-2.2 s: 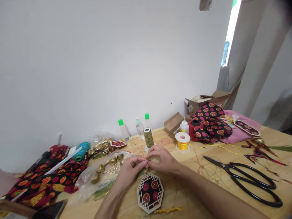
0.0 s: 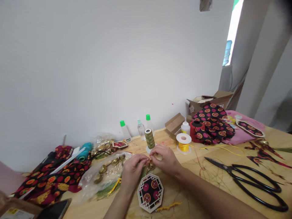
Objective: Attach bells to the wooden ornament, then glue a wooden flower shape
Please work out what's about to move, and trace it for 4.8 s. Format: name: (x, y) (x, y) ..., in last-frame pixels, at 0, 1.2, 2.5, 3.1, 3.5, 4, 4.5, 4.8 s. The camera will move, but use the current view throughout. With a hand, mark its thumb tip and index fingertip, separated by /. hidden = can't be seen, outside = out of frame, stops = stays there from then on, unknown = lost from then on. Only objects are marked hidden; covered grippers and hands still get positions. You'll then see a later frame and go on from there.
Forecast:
left hand: (145, 159)/(148, 162) (150, 159)/(149, 166) (149, 162)/(149, 160) (148, 163)/(149, 161) (150, 164)/(149, 164) (144, 159)/(147, 157) (146, 161)/(149, 159) (143, 162)/(145, 161)
right hand: (152, 156)/(150, 157) (156, 160)/(154, 162) (150, 164)/(152, 165) (150, 161)/(151, 163) (151, 160)/(145, 156) (149, 158)/(144, 154) (152, 156)/(149, 159) (157, 150)/(157, 153)

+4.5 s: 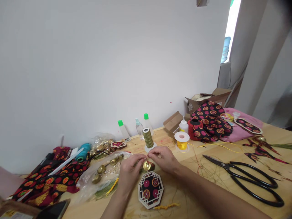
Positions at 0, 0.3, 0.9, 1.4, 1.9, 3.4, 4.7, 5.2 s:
octagonal wooden ornament with gold bell and yellow cord: (151, 189) (151, 189) (152, 186) (151, 186) (150, 188) (150, 188) (150, 190) (119, 155)
large black scissors: (239, 174) (239, 174) (239, 174) (239, 174) (242, 165) (170, 175) (225, 174) (225, 174)
left hand: (144, 160)/(147, 159) (141, 161)/(143, 160) (146, 160)/(145, 163) (147, 158)/(144, 154) (147, 159)/(145, 157) (153, 162)/(151, 160) unknown
right hand: (150, 155)/(148, 158) (155, 149)/(155, 152) (153, 149)/(151, 152) (216, 156)/(216, 156) (236, 166)/(229, 154) (173, 176)/(170, 176) outside (118, 130)/(116, 131)

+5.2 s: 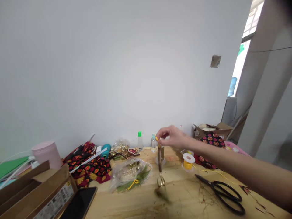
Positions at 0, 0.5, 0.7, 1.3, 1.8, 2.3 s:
octagonal wooden ornament with gold bell and yellow cord: (160, 158) (153, 132) (157, 140) (182, 140) (190, 135) (174, 159)
right hand: (160, 143)/(158, 144) (150, 106)/(150, 106) (158, 112)/(157, 112) (184, 115)/(184, 114) (189, 115)/(190, 114) (171, 133)/(169, 137)

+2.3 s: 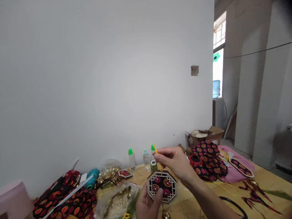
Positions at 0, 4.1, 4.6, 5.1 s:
octagonal wooden ornament with gold bell and yellow cord: (162, 187) (242, 162) stops
right hand: (154, 156)/(154, 160) (270, 187)/(278, 206) (261, 198)/(271, 217) (262, 202)/(258, 208)

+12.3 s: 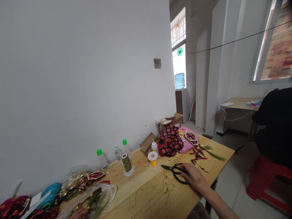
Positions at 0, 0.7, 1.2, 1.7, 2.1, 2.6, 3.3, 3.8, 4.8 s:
large black scissors: (177, 171) (193, 167) stops
tangle of loose thread scraps: (165, 186) (165, 186) (157, 186) (156, 186) (157, 184) (160, 187) (160, 194) stops
right hand: (184, 173)/(182, 170) (175, 184)/(176, 172) (164, 188)/(161, 181) (161, 194)/(158, 186) (161, 193)/(157, 186) (159, 165)/(156, 164) (155, 170)/(153, 168) (168, 165)/(165, 162) (176, 161)/(177, 152)

